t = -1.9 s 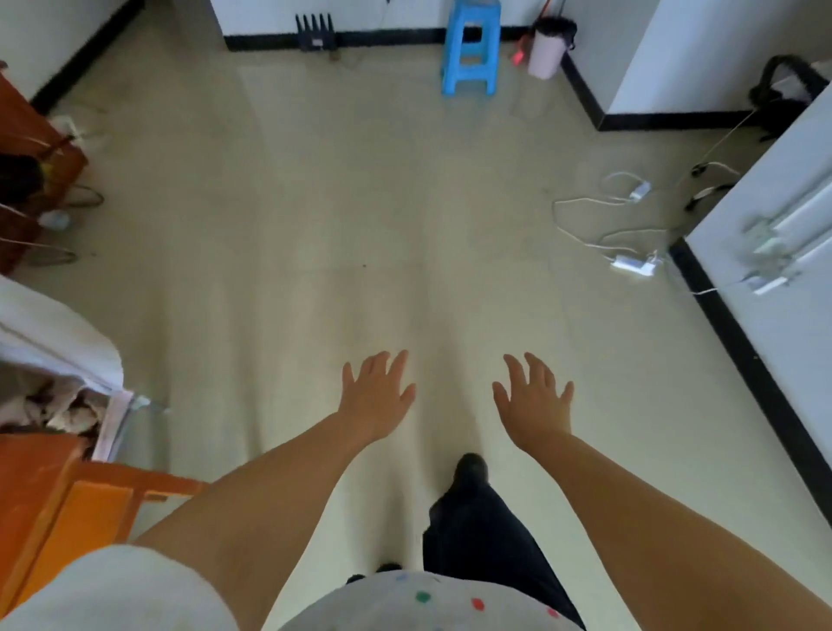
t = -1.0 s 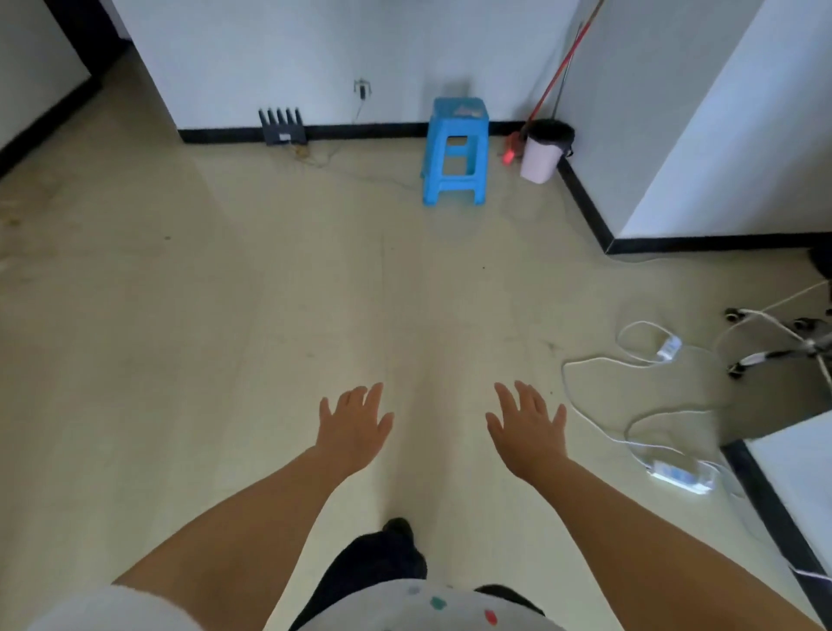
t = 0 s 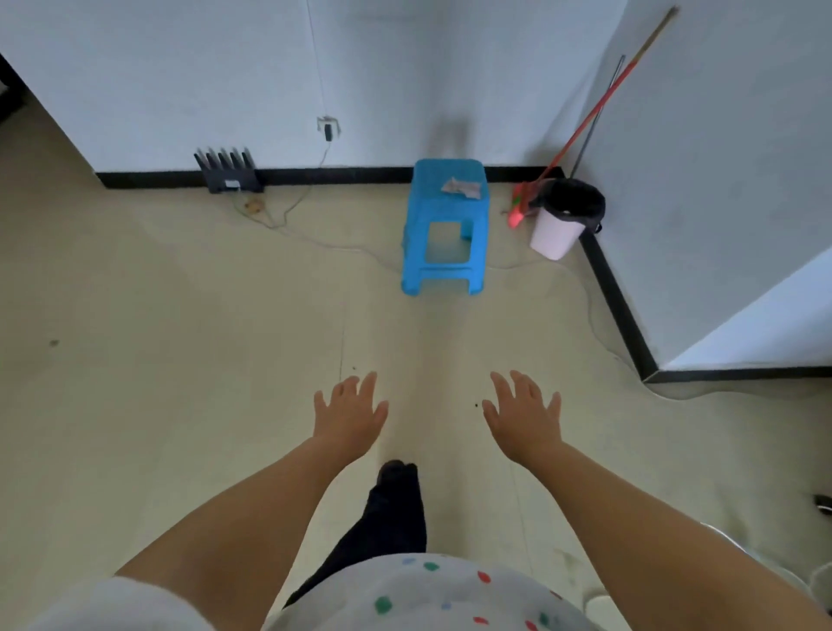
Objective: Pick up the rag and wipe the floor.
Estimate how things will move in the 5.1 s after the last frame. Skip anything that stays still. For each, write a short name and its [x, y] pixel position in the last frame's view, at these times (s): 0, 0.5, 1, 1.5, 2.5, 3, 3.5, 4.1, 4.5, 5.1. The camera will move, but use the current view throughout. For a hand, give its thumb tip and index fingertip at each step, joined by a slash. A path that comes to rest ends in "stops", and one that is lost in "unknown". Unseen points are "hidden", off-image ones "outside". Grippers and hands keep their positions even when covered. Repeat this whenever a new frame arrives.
pale lilac rag: [462, 189] [462, 189] [462, 189] [462, 189] [451, 163] [417, 181] [382, 361] outside outside hidden
left hand: [382, 396]/[371, 367] [434, 228]/[429, 215] [435, 182]/[425, 177] [444, 184]/[439, 181] [424, 165]/[420, 171] [402, 215]/[395, 225] [434, 426]/[419, 449] outside outside unknown
right hand: [489, 396]/[496, 368] [516, 240]/[520, 228] [496, 170]/[495, 166] [477, 177]/[473, 177] [454, 155]/[449, 161] [421, 171]/[416, 179] [379, 342]/[373, 359] outside outside unknown

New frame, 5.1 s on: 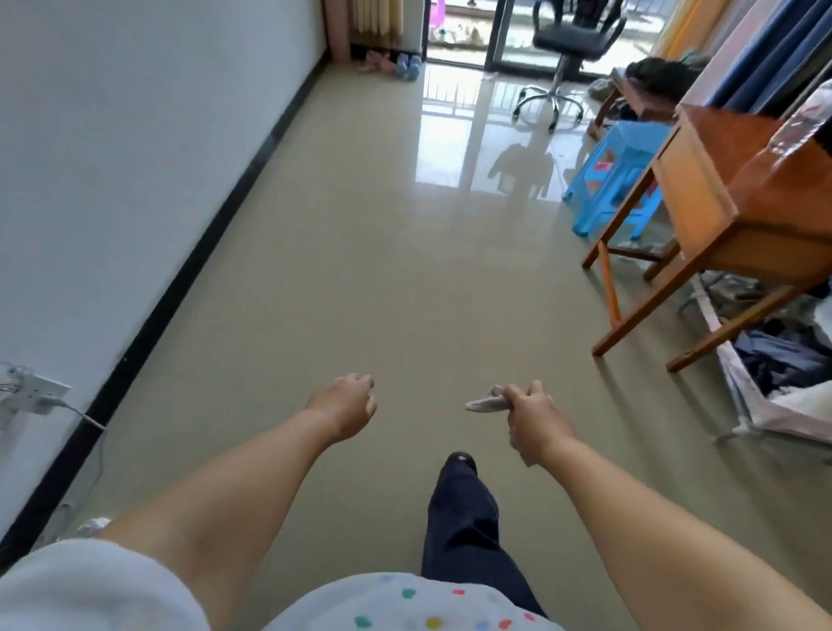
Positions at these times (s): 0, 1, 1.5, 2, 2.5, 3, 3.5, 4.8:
pale lilac rag: [497, 405] [296, 189] [220, 227] [221, 349] [239, 379] [193, 373] [146, 391] [192, 369]
left hand: [371, 391]/[369, 382] [234, 211]/[238, 224] [191, 266]/[194, 276] [201, 386]/[198, 390] [220, 406]/[204, 415] [221, 405]/[202, 415] [217, 409]/[197, 420] [217, 416]/[202, 421]
right hand: [519, 434]/[497, 390] [310, 182]/[296, 184] [224, 219]/[220, 226] [226, 336]/[217, 346] [256, 375]/[247, 385] [205, 379]/[192, 381] [155, 394]/[140, 396] [203, 370]/[188, 373]

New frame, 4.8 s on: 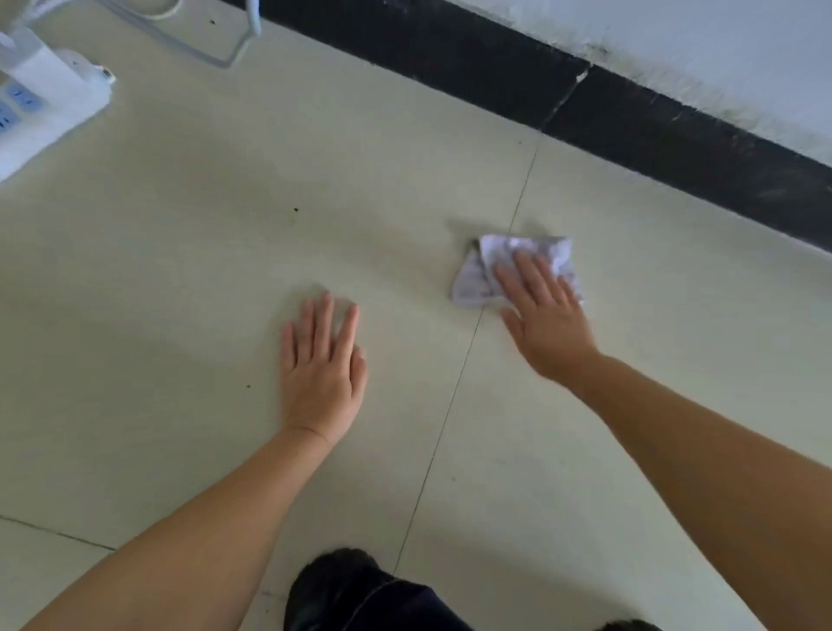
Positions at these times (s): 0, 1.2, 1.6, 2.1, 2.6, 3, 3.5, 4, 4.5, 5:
pale lilac rag: [516, 272] [557, 420] [578, 355] [753, 399] [558, 196] [664, 278] [748, 404] [479, 365] [555, 381] [808, 389]
left hand: [352, 348]/[347, 306] [377, 347]/[363, 306] [440, 289]/[432, 253] [437, 289]/[433, 249] [436, 289]/[433, 249] [436, 288]/[432, 249] [435, 288]/[431, 251] [436, 291]/[430, 258] [458, 274]/[457, 253] [584, 397]/[576, 346]
right hand: [506, 302]/[505, 259] [531, 450]/[537, 404] [537, 374]/[540, 351] [719, 367]/[744, 376] [526, 219]/[530, 185] [621, 278]/[645, 258] [710, 403]/[731, 389] [448, 393]/[453, 345] [521, 394]/[540, 350] [771, 408]/[794, 374]

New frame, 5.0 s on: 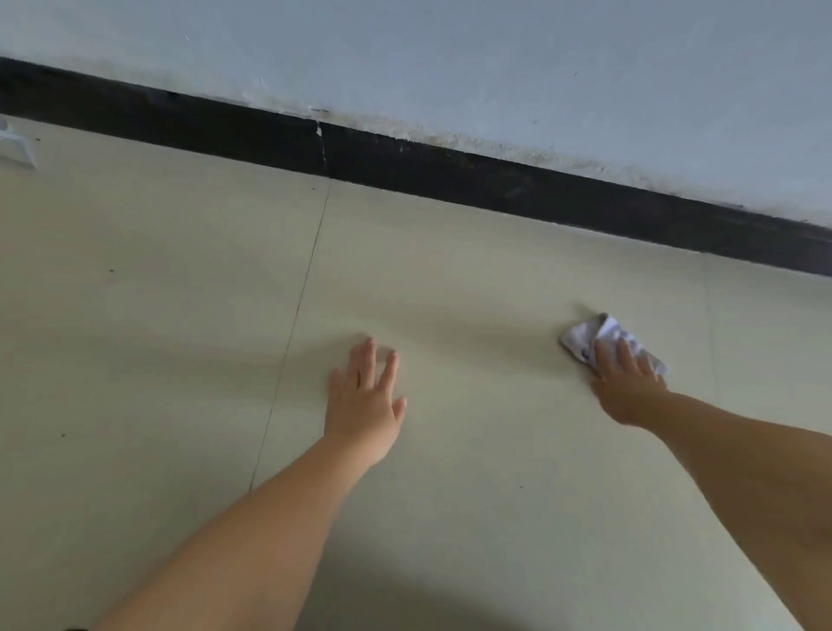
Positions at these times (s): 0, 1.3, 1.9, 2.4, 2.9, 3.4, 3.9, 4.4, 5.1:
pale lilac rag: [612, 347] [549, 256] [571, 363] [586, 436] [641, 288] [608, 340] [774, 434] [753, 503] [767, 469]
left hand: [402, 389]/[392, 345] [468, 383]/[457, 335] [500, 392]/[496, 342] [496, 406]/[503, 365] [544, 401]/[518, 342] [547, 403]/[516, 342] [544, 402]/[517, 341] [560, 406]/[547, 368] [540, 373]/[536, 337]
right hand: [588, 371]/[603, 338] [534, 265]/[532, 242] [554, 382]/[545, 359] [567, 472]/[560, 431] [624, 301]/[622, 272] [581, 359]/[582, 332] [739, 429]/[753, 410] [728, 505]/[733, 475] [742, 469]/[740, 441]

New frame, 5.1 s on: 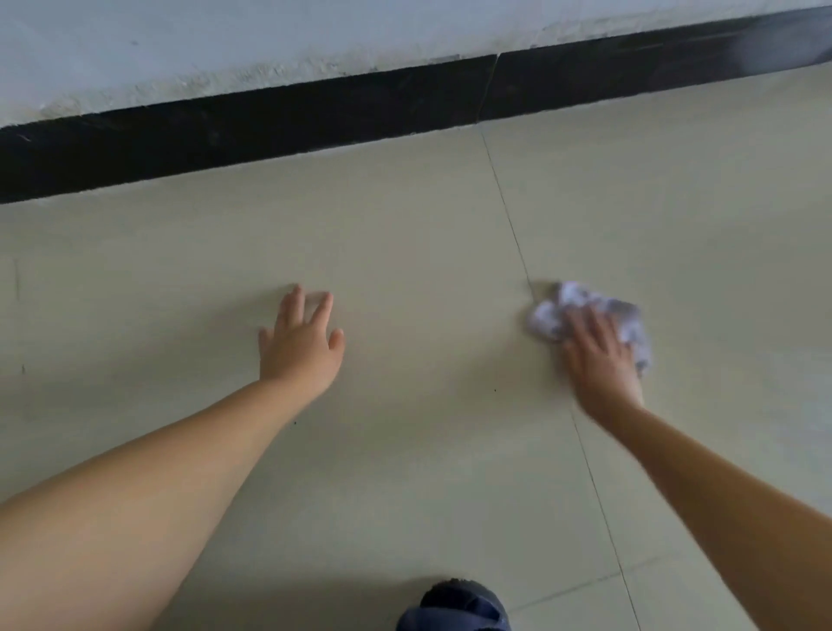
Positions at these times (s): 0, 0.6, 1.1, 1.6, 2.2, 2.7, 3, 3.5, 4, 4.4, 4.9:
pale lilac rag: [591, 325] [440, 183] [396, 259] [497, 302] [656, 346] [563, 364] [561, 357] [558, 341] [533, 185] [628, 360] [624, 229]
left hand: [333, 325]/[323, 287] [359, 358]/[324, 288] [351, 354]/[325, 288] [340, 328]/[331, 289] [386, 361]/[377, 336] [470, 276]/[460, 223] [470, 289]/[446, 219] [467, 294]/[445, 225] [460, 290]/[442, 220] [573, 325]/[553, 279] [576, 314]/[550, 279]
right hand: [566, 336]/[569, 306] [431, 205]/[416, 180] [385, 302]/[373, 282] [465, 333]/[467, 300] [617, 352]/[620, 327] [556, 408]/[531, 358] [544, 397]/[530, 353] [559, 370]/[539, 345] [529, 224]/[508, 187] [638, 407]/[598, 372] [615, 262]/[596, 233]

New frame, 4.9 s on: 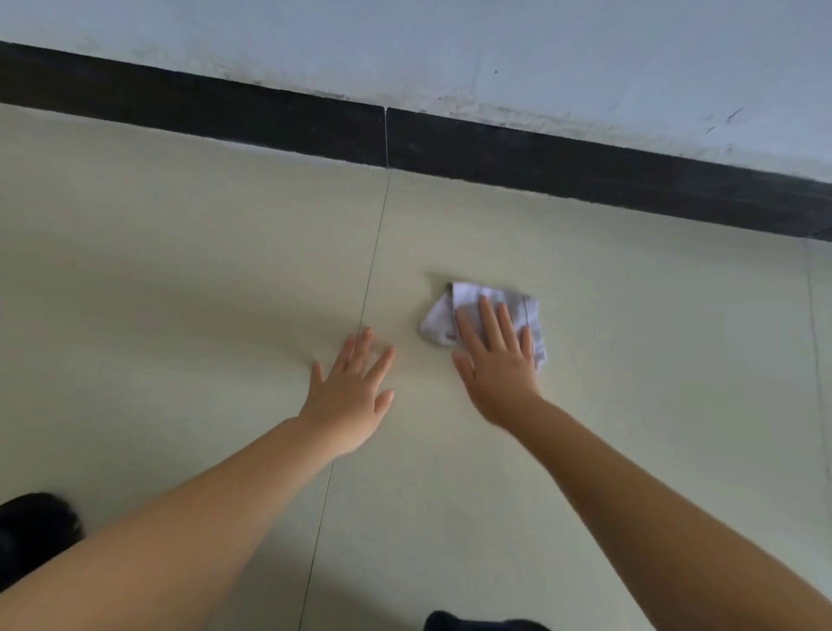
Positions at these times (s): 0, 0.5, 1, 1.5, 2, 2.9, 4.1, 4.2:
pale lilac rag: [486, 323] [536, 277] [714, 299] [578, 310] [405, 479] [612, 446] [503, 255] [467, 256]
left hand: [390, 386]/[390, 341] [445, 396]/[431, 333] [446, 399]/[434, 332] [403, 408]/[386, 342] [391, 375]/[397, 328] [430, 395]/[441, 352] [500, 428]/[462, 334] [498, 426]/[461, 332]
right hand: [457, 351]/[464, 316] [511, 286]/[518, 254] [681, 295]/[700, 282] [554, 332]/[558, 297] [367, 527]/[380, 471] [585, 482]/[589, 437] [478, 276]/[481, 243] [449, 279]/[440, 248]

